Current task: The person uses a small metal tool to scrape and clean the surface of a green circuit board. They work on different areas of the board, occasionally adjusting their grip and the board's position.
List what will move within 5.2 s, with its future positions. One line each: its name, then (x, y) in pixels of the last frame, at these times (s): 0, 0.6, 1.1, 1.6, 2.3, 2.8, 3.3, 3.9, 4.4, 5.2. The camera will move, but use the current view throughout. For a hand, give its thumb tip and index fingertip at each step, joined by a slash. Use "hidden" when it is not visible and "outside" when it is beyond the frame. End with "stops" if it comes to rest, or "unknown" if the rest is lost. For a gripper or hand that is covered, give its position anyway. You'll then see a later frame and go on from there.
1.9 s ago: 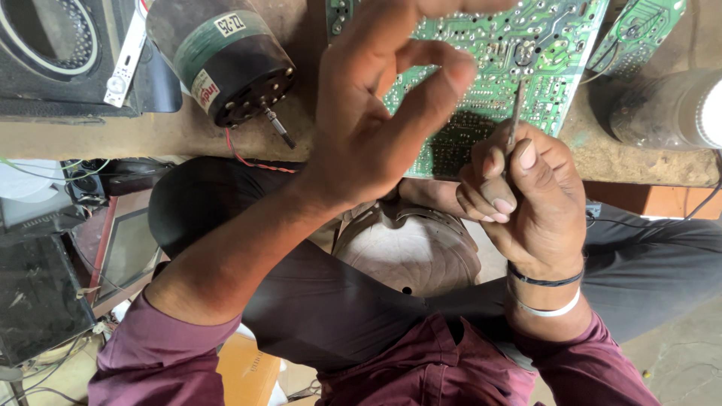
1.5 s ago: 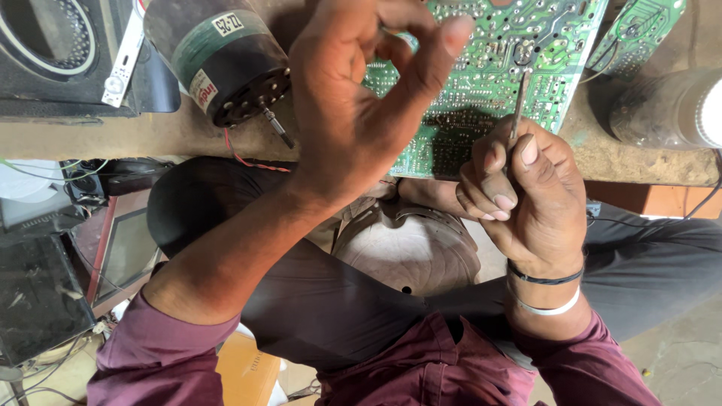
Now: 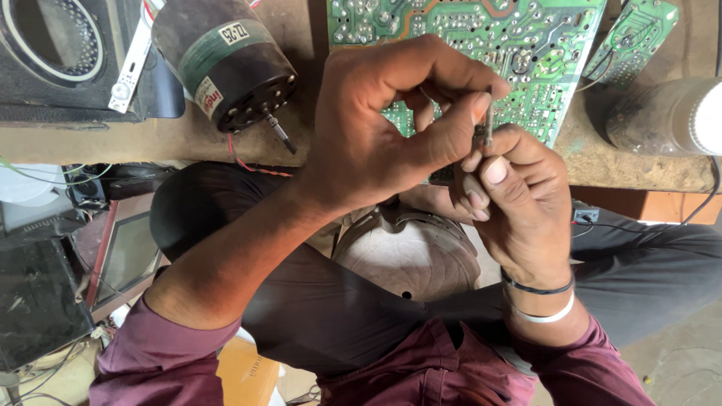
thin metal scraping tool: (487, 133) (479, 132) (495, 129) (486, 134) (479, 136) (474, 133) (476, 134) (475, 134) (476, 134) (466, 132)
left hand: (474, 102)/(477, 98) (468, 96)/(461, 109) (478, 105)/(471, 106) (476, 109)/(463, 115) (473, 108)/(453, 119) (474, 114)/(430, 114) (468, 109)/(446, 114) (473, 102)/(442, 122) (465, 101)/(452, 117) (460, 101)/(448, 113)
right hand: (499, 165)/(474, 174) (492, 160)/(467, 171) (515, 149)/(473, 177) (507, 151)/(467, 180) (498, 152)/(469, 176) (493, 152)/(462, 177) (496, 152)/(462, 177) (496, 151)/(459, 175) (497, 148)/(461, 174) (484, 152)/(454, 161)

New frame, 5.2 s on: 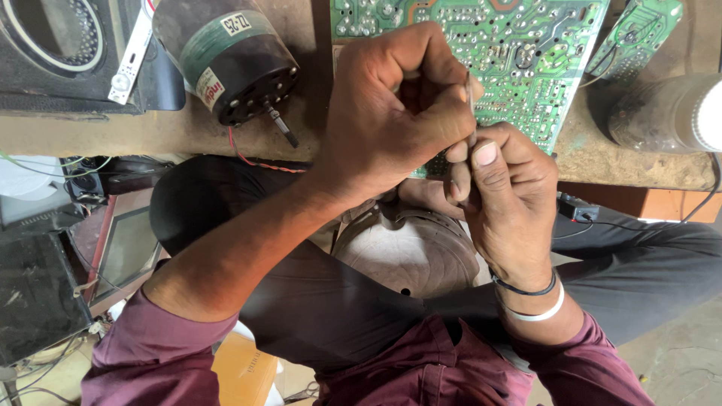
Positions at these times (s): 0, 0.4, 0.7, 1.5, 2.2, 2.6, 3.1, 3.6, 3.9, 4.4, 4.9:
thin metal scraping tool: (470, 126) (479, 127) (479, 128) (493, 143) (529, 131) (527, 133) (533, 133) (529, 132) (533, 134) (525, 131) (517, 126)
left hand: (465, 94)/(453, 106) (469, 95)/(454, 108) (470, 98)/(455, 111) (497, 118)/(482, 129) (526, 148)/(513, 137) (528, 152)/(513, 138) (531, 152)/(522, 147) (523, 153)/(520, 143) (527, 155)/(515, 146) (512, 145)/(512, 145) (508, 145)/(489, 131)
right hand: (489, 147)/(458, 156) (499, 142)/(464, 166) (497, 145)/(462, 163) (503, 153)/(466, 163) (546, 129)/(547, 127) (546, 130)/(545, 140) (556, 123)/(553, 132) (535, 130)/(541, 136) (577, 121)/(543, 124) (537, 126)/(548, 120) (514, 128)/(547, 103)

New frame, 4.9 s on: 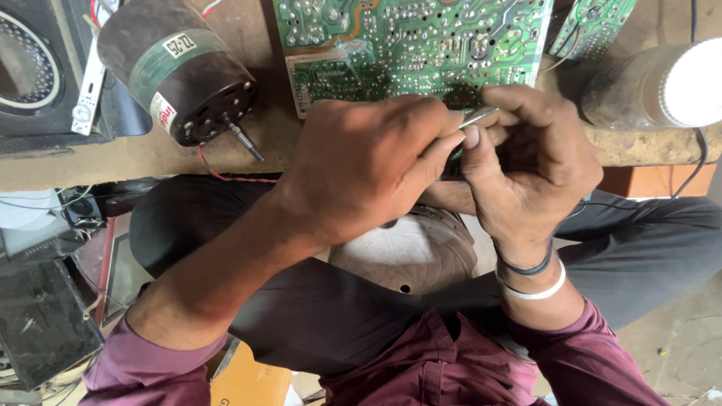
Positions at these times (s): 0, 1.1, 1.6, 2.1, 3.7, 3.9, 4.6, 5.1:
thin metal scraping tool: (469, 122) hidden hidden (516, 217) (445, 190) (445, 183) (454, 193) (472, 206)
left hand: (461, 143)/(438, 131) (388, 93)/(381, 56) unknown
right hand: (468, 124)/(500, 94) (440, 171)/(443, 132) (446, 140)/(443, 106) (508, 157)/(516, 127) (430, 159)/(438, 147) (429, 158)/(434, 148) (439, 167)/(444, 153) (453, 170)/(470, 134)

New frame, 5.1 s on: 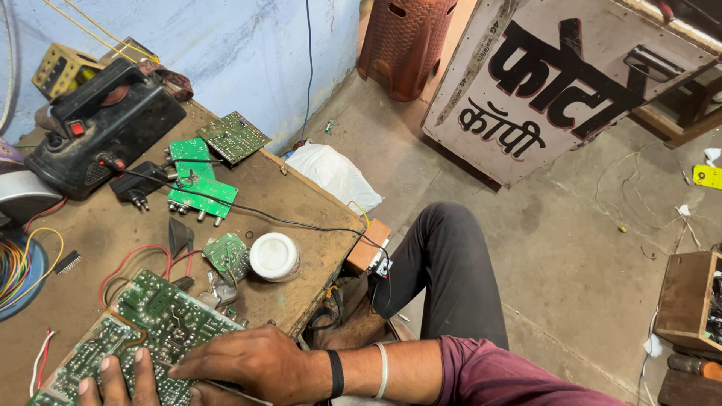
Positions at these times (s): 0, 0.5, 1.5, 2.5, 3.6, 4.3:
thin metal scraping tool: (235, 391) (237, 381) (246, 346) (230, 327) (238, 350) (244, 351)
left hand: (152, 366)/(144, 359) (175, 368)/(155, 346) (200, 377)/(131, 353) (177, 386)/(153, 393) (202, 380)/(91, 376) (202, 381)/(94, 373)
right hand: (199, 394)/(184, 377) (205, 384)/(189, 370) (209, 344)/(203, 340) (216, 336)/(221, 323) (209, 349)/(208, 350) (220, 347)/(214, 354)

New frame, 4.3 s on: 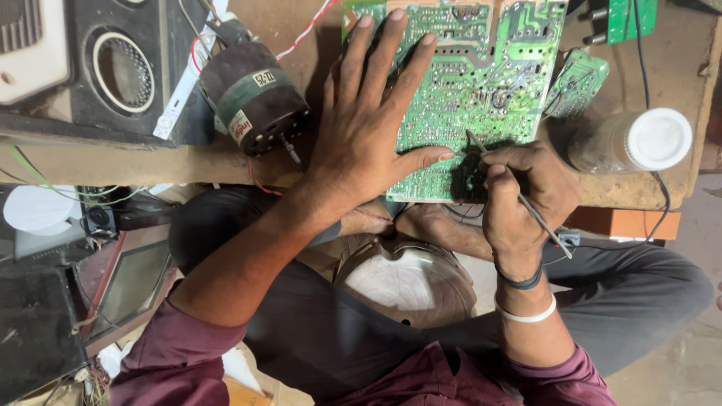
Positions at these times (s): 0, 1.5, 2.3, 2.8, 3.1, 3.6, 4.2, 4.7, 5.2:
thin metal scraping tool: (519, 195) (521, 211) (514, 216) (509, 220) (503, 217) (541, 214) (591, 211) (541, 206) (532, 216)
large green circuit board: (451, 96) (451, 96) (451, 96) (451, 96) (451, 96) (457, 86) (436, 95) (427, 86) (425, 93)
left hand: (445, 158)/(429, 44) (449, 159)/(435, 42) (450, 166)/(453, 55) (419, 136)/(428, 85) unknown
right hand: (505, 162)/(493, 160) (502, 174)/(494, 167) (495, 202)/(496, 187) (493, 201)/(492, 191) (493, 197)/(485, 193) (486, 199)/(499, 182) (561, 160)/(556, 160) (522, 172)/(528, 166) (523, 182)/(529, 172)

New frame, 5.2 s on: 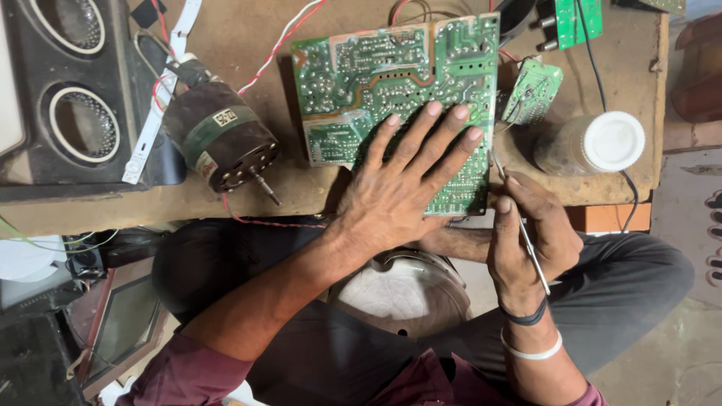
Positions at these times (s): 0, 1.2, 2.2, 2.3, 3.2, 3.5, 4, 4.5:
thin metal scraping tool: (520, 223) (520, 196) (519, 195) (519, 189) (518, 197) (519, 198) (517, 185) (521, 197)
right hand: (507, 192)/(512, 182) (507, 158)/(512, 147) stops

